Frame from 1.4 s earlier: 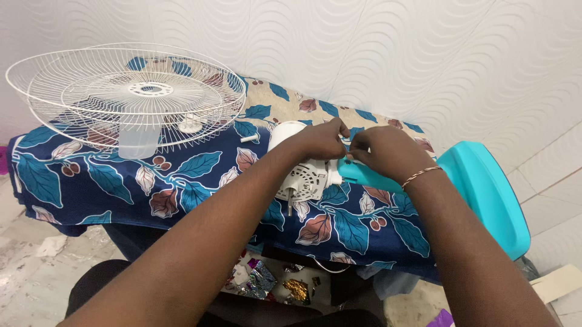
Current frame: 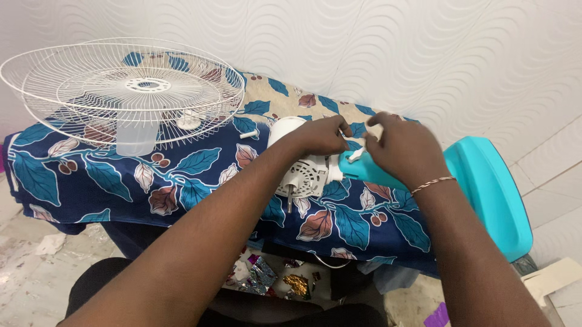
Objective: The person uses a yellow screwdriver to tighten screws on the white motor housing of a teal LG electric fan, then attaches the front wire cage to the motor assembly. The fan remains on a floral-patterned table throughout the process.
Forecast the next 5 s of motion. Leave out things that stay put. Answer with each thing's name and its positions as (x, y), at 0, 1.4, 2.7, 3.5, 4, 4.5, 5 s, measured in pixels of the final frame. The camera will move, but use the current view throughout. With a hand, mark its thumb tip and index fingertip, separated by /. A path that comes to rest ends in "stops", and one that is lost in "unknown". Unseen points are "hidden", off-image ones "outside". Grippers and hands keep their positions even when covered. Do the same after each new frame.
teal LG fan body with white motor: (387, 177) (388, 168) (382, 171) (383, 169) (382, 171) (380, 171) (376, 172)
yellow screwdriver: hidden (391, 193) (383, 121) (385, 99) (389, 116) (377, 113) (366, 125)
left hand: (346, 151)/(347, 134) (347, 153)/(353, 145) (350, 146)/(352, 143) (350, 146)/(352, 144) (350, 146)/(352, 144) (349, 148)/(348, 141) (348, 147)/(348, 139)
right hand: (367, 139)/(373, 129) (413, 160)/(406, 152) (394, 112)/(387, 114) (379, 110)/(387, 105) (372, 115)/(370, 122) (373, 108)/(387, 85) (362, 123)/(369, 104)

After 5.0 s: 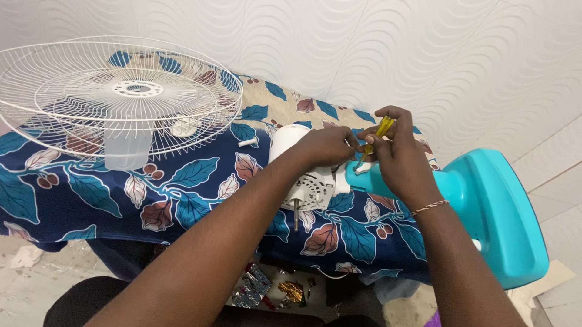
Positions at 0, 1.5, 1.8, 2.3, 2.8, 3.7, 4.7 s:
teal LG fan body with white motor: (382, 183) (397, 183) (400, 184) (402, 186) (402, 188) (405, 191) (393, 194)
yellow screwdriver: (376, 137) (366, 149) (363, 152) (357, 157) (360, 156) (360, 156) hidden
left hand: (354, 158)/(352, 148) (355, 154)/(352, 151) (350, 156)/(355, 155) (354, 155)/(343, 154) (352, 156)/(344, 157) (350, 159)/(352, 163) (353, 174)/(354, 156)
right hand: (373, 136)/(381, 116) (371, 141)/(368, 132) (370, 151)/(368, 144) (366, 148)/(371, 143) (356, 151)/(372, 139) (362, 144)/(377, 140) (377, 182)/(365, 164)

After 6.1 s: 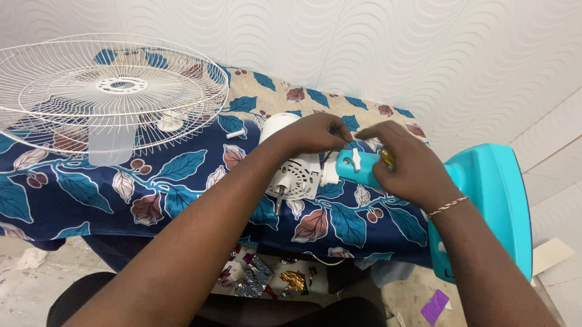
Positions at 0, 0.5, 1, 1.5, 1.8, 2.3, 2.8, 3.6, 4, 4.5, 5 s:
teal LG fan body with white motor: (371, 174) (366, 174) (363, 177) (362, 176) (432, 179) (446, 181) (377, 180) (424, 175) (423, 176) (423, 179) (409, 177)
yellow screwdriver: (387, 159) (387, 167) (374, 159) (372, 164) (368, 156) (368, 156) (385, 148) (375, 170) (374, 167) (378, 176) (355, 202)
left hand: (342, 149)/(347, 141) (344, 149)/(348, 141) (343, 149)/(347, 141) (343, 148)/(347, 140) (340, 147)/(345, 141) (344, 145)/(348, 140) (342, 145)/(345, 139) (354, 175)/(343, 142) (342, 165)/(344, 139) (351, 167)/(346, 143) (347, 171)/(350, 143)
right hand: (370, 161)/(358, 136) (374, 164)/(365, 138) (349, 168)/(368, 161) (362, 169)/(357, 160) (350, 161)/(354, 145) (353, 166)/(367, 155) (363, 143)/(379, 161) (366, 179)/(356, 143) (367, 175)/(360, 142) (367, 172)/(365, 160) (348, 192)/(361, 161)

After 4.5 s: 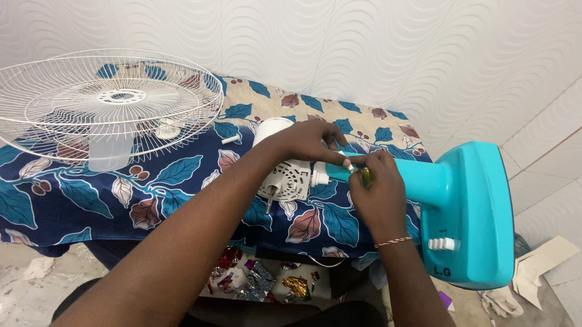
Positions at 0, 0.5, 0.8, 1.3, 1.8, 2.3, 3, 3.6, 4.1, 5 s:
teal LG fan body with white motor: (411, 178) (398, 177) (395, 176) (395, 175) (395, 176) (391, 160) (383, 149) (388, 149) stops
yellow screwdriver: (366, 176) (345, 203) (338, 204) (364, 209) (372, 218) (382, 201) (379, 186) stops
left hand: (341, 169)/(337, 145) (337, 173)/(340, 145) (333, 172)/(341, 146) (334, 164)/(351, 148) (333, 156)/(351, 158) (327, 156)/(342, 137) (337, 152)/(330, 138) (353, 157)/(331, 139) (342, 159)/(343, 149) (333, 156)/(347, 139)
right hand: (356, 173)/(354, 162) (339, 193)/(350, 162) (330, 197)/(347, 163) (349, 196)/(353, 189) (374, 174)/(374, 181) (376, 165)/(378, 170) (376, 153)/(375, 161) stops

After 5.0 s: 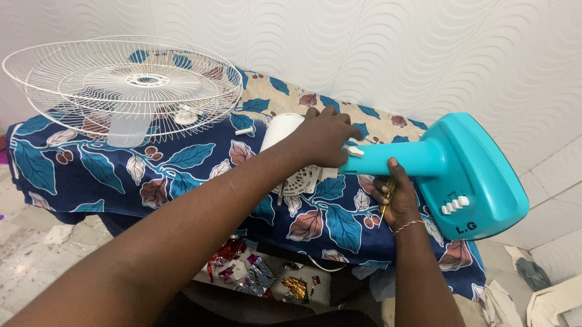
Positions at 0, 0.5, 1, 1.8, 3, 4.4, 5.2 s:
left hand: (342, 156)/(359, 141) (346, 150)/(357, 151) (347, 149)/(359, 150) (349, 150)/(361, 152) (354, 164)/(344, 134) (353, 161)/(341, 142) (350, 151)/(336, 137)

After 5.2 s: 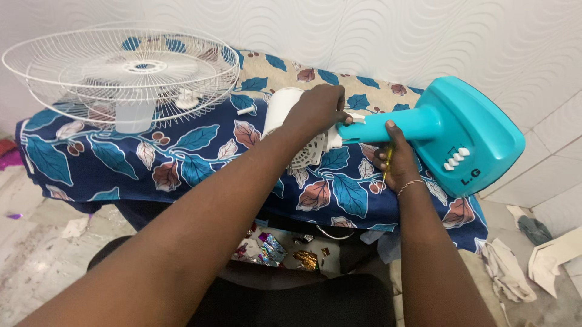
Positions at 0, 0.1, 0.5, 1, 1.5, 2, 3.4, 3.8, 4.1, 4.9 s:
teal LG fan body with white motor: (397, 124) (396, 127) (394, 129) (418, 125) (426, 118) (418, 125) (385, 126) stops
small metal screw: hidden hidden hidden hidden hidden hidden (330, 100) (329, 100) (343, 99) (342, 118)
left hand: (350, 123)/(336, 110) (349, 123)/(337, 111) (349, 124)/(339, 114) (334, 86)/(332, 92) (332, 82)/(331, 89) (333, 86)/(333, 93) (321, 97)/(319, 95) (325, 107)/(325, 94) (325, 108)/(326, 102) (330, 120)/(328, 119)
right hand: (390, 124)/(377, 131) (388, 123)/(374, 133) (381, 135)/(416, 136) (348, 118)/(365, 126) (352, 125)/(352, 116) (352, 113)/(366, 120) (342, 114)/(333, 114) (341, 114)/(337, 108) (343, 112)/(337, 108) (352, 116)/(343, 116)

